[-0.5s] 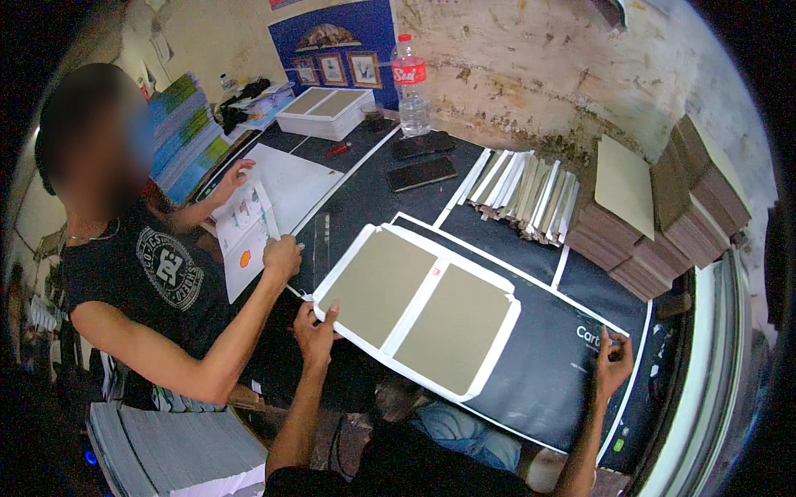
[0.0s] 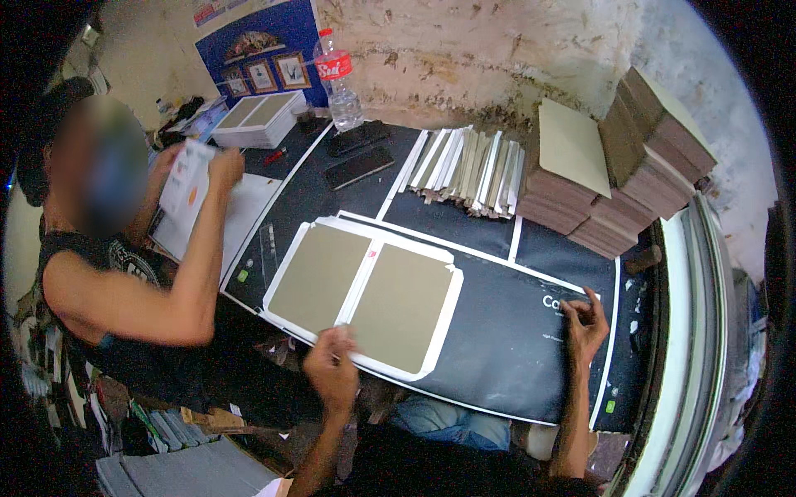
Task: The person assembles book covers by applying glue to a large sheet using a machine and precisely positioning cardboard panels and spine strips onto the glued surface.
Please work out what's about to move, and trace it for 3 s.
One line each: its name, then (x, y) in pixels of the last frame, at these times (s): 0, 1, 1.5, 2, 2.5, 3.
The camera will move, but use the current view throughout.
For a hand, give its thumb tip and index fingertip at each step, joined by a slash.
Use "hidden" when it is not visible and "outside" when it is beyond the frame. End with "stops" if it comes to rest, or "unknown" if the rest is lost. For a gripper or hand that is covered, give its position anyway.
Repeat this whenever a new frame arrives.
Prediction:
left hand: (343, 333)/(339, 333) (462, 274)/(488, 258) (547, 406)/(552, 365) (562, 389)/(576, 355) (524, 254)/(525, 238) (340, 156)/(312, 138)
right hand: (568, 307)/(582, 289) (468, 359)/(471, 336) (575, 231)/(561, 238) (561, 247)/(557, 237) (533, 257)/(530, 257) (514, 266)/(523, 269)

